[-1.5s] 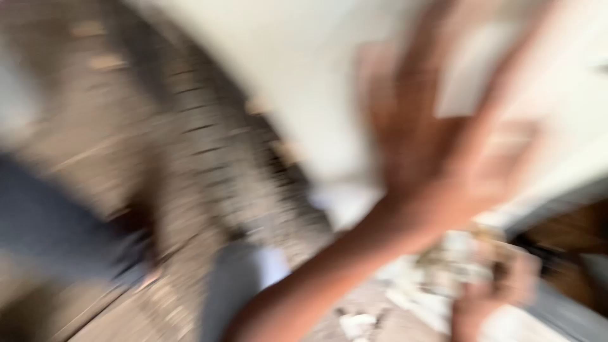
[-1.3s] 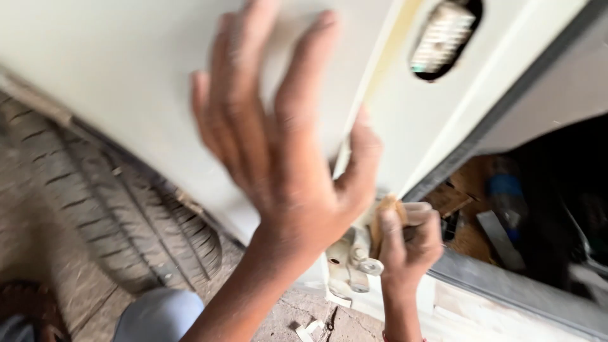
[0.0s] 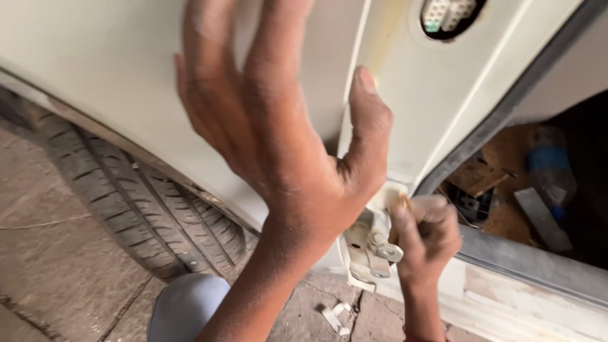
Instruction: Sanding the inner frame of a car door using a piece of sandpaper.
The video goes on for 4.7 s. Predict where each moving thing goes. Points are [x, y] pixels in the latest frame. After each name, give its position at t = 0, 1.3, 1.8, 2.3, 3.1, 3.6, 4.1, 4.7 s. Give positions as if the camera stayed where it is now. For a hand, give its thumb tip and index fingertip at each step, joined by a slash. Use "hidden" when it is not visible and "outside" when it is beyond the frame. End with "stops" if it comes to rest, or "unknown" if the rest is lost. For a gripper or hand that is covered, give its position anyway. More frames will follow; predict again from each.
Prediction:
folded tan sandpaper: [401, 209] [444, 220] [412, 218] [406, 216] [406, 244] [413, 257] [410, 244] [426, 239]
left hand: [346, 101]/[291, 37] [310, 95]/[285, 53] [329, 92]/[261, 12] [351, 109]/[314, 45] [362, 114]/[323, 51] [374, 109]/[335, 48] [375, 114]/[339, 52] [360, 119]/[337, 49]
right hand: [401, 220]/[409, 227] [436, 201]/[446, 180] [403, 232]/[410, 223] [387, 212]/[403, 214] [389, 226]/[402, 226] [394, 226]/[400, 228] [395, 234]/[397, 230] [409, 223]/[411, 224]

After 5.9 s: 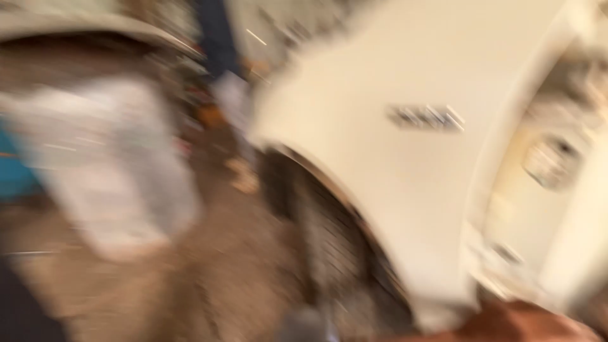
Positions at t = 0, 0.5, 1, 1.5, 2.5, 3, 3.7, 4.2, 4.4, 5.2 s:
folded tan sandpaper: hidden outside outside outside outside [555, 336] [589, 334] [594, 334] outside outside
left hand: [546, 293]/[550, 286] [565, 264]/[565, 234] [507, 231]/[501, 188] [507, 233]/[504, 188] [481, 213]/[484, 179] [488, 216]/[484, 182] [496, 222]/[504, 173] [497, 219]/[511, 172] [507, 217]/[511, 170] [513, 208]/[495, 165]

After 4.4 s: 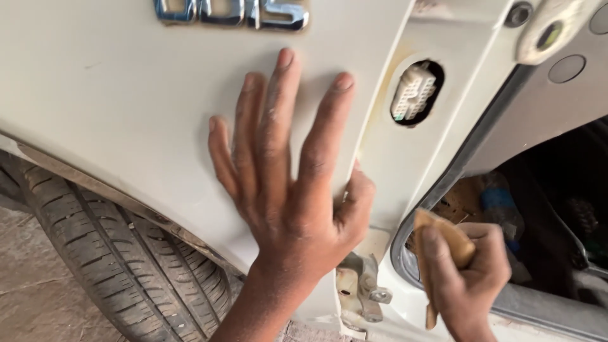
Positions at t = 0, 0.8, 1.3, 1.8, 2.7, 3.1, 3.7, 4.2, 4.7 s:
folded tan sandpaper: [443, 245] [386, 253] [397, 251] [386, 256] [396, 256] [389, 249] [396, 259] [395, 249] [393, 251]
left hand: [340, 160]/[342, 85] [343, 142]/[311, 77] [345, 160]/[328, 96] [348, 164]/[331, 96] [358, 164]/[325, 94] [359, 163]/[330, 99] [313, 209]/[306, 180] [291, 236]/[291, 212] [332, 234]/[339, 208]
right hand: [425, 228]/[444, 234] [376, 246]/[396, 258] [373, 243]/[394, 250] [384, 246]/[391, 245] [388, 253]/[394, 261] [386, 240]/[387, 244] [385, 253]/[394, 253] [386, 235]/[392, 242] [378, 240]/[388, 244]

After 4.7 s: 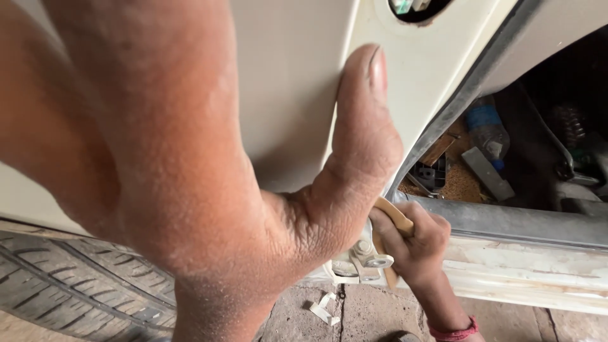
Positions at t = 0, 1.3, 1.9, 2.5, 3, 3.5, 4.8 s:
folded tan sandpaper: [394, 220] [418, 263] [415, 258] [424, 250] [435, 248] [429, 252] hidden
left hand: [318, 215]/[321, 181] [387, 250]/[390, 242] [382, 248]/[384, 243] [380, 245]/[382, 240] [388, 247]/[387, 249] [462, 203]/[447, 202] [338, 181]/[313, 152]
right hand: [375, 211]/[387, 212] [404, 261]/[402, 251] [408, 253]/[405, 242] [409, 246]/[410, 246] [397, 250]/[400, 248] [399, 242]/[399, 240] [413, 239]/[417, 233]

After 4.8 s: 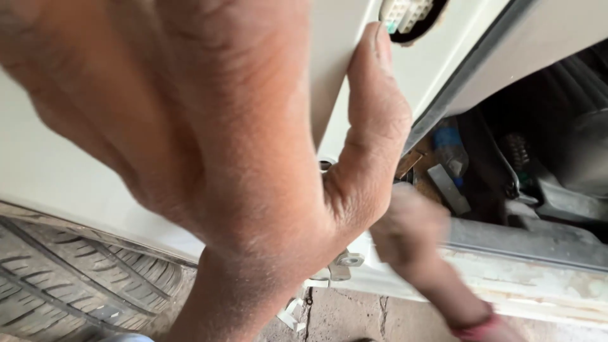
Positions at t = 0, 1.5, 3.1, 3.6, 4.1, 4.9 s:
folded tan sandpaper: hidden [375, 242] [364, 232] [353, 233] [360, 218] [381, 236]
left hand: [295, 171]/[274, 143] [328, 163]/[298, 83] unknown
right hand: [364, 231]/[368, 226] [371, 234]/[376, 234] [351, 227]/[362, 232] [342, 219]/[354, 224] [353, 217]/[367, 219] [358, 228]/[366, 234]

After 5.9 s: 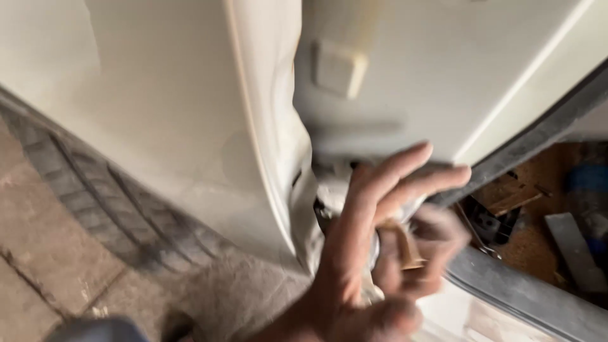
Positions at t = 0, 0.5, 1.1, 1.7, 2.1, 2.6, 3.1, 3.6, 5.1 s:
folded tan sandpaper: [406, 243] [394, 248] [387, 230] [408, 258] [405, 249] [407, 261] [412, 241] [408, 249] [509, 312]
left hand: [404, 303]/[405, 145] [392, 252]/[381, 164] [342, 264]/[368, 168] [398, 281]/[388, 181] [369, 246]/[375, 172] [324, 288]/[330, 152] [344, 263]/[343, 145] [328, 278]/[332, 139] [345, 284]/[338, 155]
right hand: [390, 259]/[417, 234] [374, 219]/[404, 210] [372, 213]/[430, 185] [404, 225]/[465, 181] [394, 238]/[430, 215] [396, 256]/[404, 254] [399, 222]/[419, 238] [383, 231]/[411, 249] [484, 307]/[499, 294]

